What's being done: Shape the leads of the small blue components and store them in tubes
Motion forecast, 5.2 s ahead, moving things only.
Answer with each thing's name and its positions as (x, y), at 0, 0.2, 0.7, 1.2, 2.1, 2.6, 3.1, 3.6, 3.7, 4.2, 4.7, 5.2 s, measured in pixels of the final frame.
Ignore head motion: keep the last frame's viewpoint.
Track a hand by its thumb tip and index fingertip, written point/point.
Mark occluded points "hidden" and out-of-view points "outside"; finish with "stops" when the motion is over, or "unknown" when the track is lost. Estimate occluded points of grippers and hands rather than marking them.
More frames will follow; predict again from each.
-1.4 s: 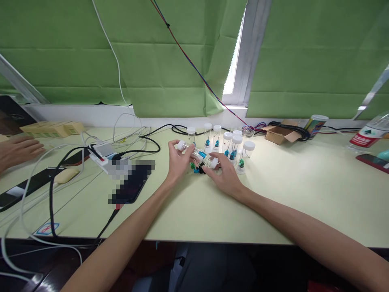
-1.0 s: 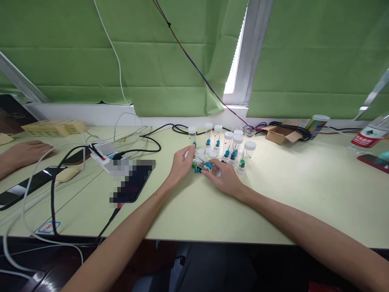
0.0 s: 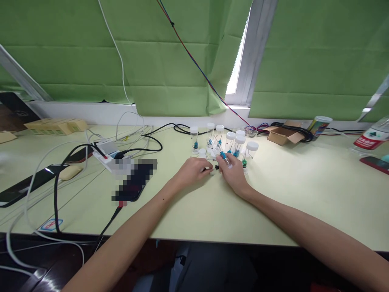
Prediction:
clear tube with blue components: (222, 155) (220, 157) (217, 159) (216, 156) (214, 160) (213, 160) (213, 160) (211, 160) (209, 161) (207, 169) stops
left hand: (212, 170)/(212, 173) (210, 173)/(213, 177) (209, 173)/(210, 177) (203, 152)/(202, 155) (198, 146)/(189, 153) (199, 147)/(192, 154) (199, 147)/(192, 153) (200, 145)/(198, 150) (196, 144)/(196, 151) (207, 155)/(202, 161) (205, 160)/(201, 164) (203, 161)/(203, 161)
right hand: (217, 156)/(221, 165) (215, 159)/(218, 164) (212, 163)/(215, 166) (212, 164)/(217, 159) (216, 165)/(218, 161) (215, 166)/(216, 163) (215, 167)/(216, 162) (212, 168)/(213, 164) (211, 169)/(212, 165) (212, 178)/(208, 172) (213, 178)/(210, 174) (213, 179)/(210, 176)

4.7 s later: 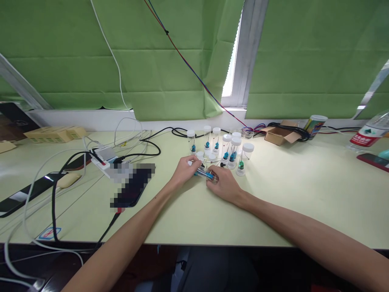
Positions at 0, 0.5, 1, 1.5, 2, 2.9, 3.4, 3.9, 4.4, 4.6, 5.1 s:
clear tube with blue components: (205, 173) (205, 173) (204, 174) (204, 174) (204, 174) (208, 174) (208, 174) (209, 163) (192, 149) (178, 144) (178, 150)
white tube cap: (190, 162) (190, 162) (190, 162) hidden hidden (192, 161) (192, 162) (197, 152) (178, 142) (165, 139) (175, 141)
left hand: (202, 163)/(199, 167) (201, 164)/(201, 164) (198, 164)/(201, 167) (196, 166)/(198, 169) (195, 166)/(197, 171) (205, 161)/(201, 166) (204, 162)/(202, 167) (211, 160)/(203, 149) (193, 146)/(181, 135) (180, 143)/(164, 132) (184, 148)/(173, 137)
right hand: (211, 181)/(208, 177) (211, 182)/(209, 179) (210, 183)/(209, 181) (210, 184)/(208, 182) (211, 183)/(207, 180) (212, 179)/(210, 175) (212, 180)/(210, 176) (210, 172)/(212, 169) (211, 167)/(210, 156) (217, 157)/(213, 149) (231, 143)/(234, 139)

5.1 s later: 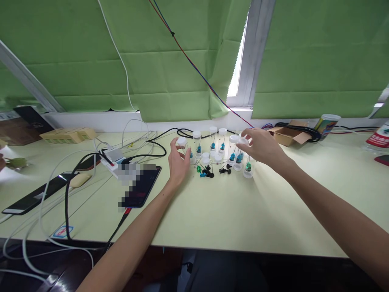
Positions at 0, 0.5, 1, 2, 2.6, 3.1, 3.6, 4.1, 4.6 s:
bunch of small black components with wire leads: (208, 171) (208, 171) (208, 171) (208, 171) (208, 171) (211, 173) (210, 172) (209, 167) (198, 153)
left hand: (190, 149)/(179, 138) (191, 150)/(181, 137) (191, 149)/(181, 136) (193, 153)/(187, 143) (206, 160)/(204, 167) (211, 168)/(209, 176) (212, 176)/(212, 175) (212, 169)/(211, 170) (203, 155)/(201, 154)
right hand: (238, 144)/(241, 139) (232, 146)/(235, 142) (239, 147)/(242, 142) (236, 140)/(241, 134) (217, 170)/(213, 166) (215, 176)/(211, 174) (218, 175)/(215, 174) (219, 170)/(216, 166) (223, 170)/(218, 159)

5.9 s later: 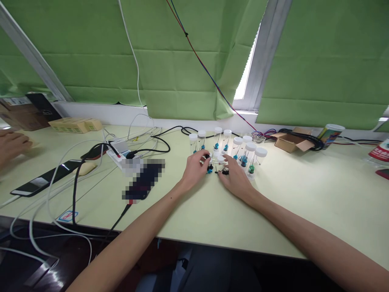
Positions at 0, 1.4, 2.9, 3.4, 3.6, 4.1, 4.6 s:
right hand: (221, 172)/(221, 156) (215, 175)/(217, 157) (211, 174)/(212, 163) (215, 173)/(215, 161) (217, 172)/(218, 159) (230, 170)/(221, 169) (232, 172)/(227, 177)

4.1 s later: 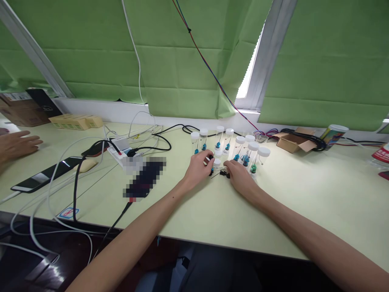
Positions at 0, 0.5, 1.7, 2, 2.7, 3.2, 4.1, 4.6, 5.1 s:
bunch of small black components with wire leads: (208, 157) (206, 151) (203, 149) (207, 155) (208, 159) (207, 159) (208, 161) (213, 165) (213, 165)
left hand: (214, 160)/(215, 159) (210, 153)/(209, 150) (207, 152)/(207, 149) (210, 158)/(213, 156) (211, 160)/(215, 159) (210, 160)/(215, 159) (210, 162)/(216, 160) (217, 166)/(223, 164) (221, 167)/(224, 167)
right hand: (231, 169)/(222, 168) (234, 171)/(228, 176) (234, 170)/(227, 172) (234, 165)/(226, 167) (229, 170)/(220, 171) (228, 170)/(219, 171) (230, 169)/(219, 169) (229, 162)/(221, 161) (229, 161)/(221, 156)

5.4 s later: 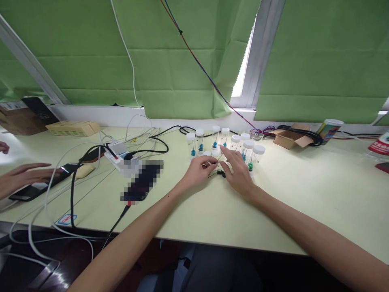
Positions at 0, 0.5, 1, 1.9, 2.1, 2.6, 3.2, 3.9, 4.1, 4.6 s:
bunch of small black components with wire leads: (207, 164) (203, 160) (204, 160) (204, 161) (204, 162) (204, 162) (206, 164) (213, 164) stops
left hand: (218, 164)/(220, 165) (214, 158)/(213, 160) (216, 159)/(214, 161) (216, 160)/(214, 162) (216, 161)/(214, 162) (217, 161)/(215, 163) (218, 163)/(216, 165) (218, 158)/(217, 163) stops
right hand: (224, 162)/(218, 148) (218, 171)/(215, 168) (226, 168)/(218, 167) (224, 169)/(217, 168) (224, 169)/(218, 170) (222, 168)/(219, 172) (222, 168)/(221, 172) (222, 163)/(221, 166) stops

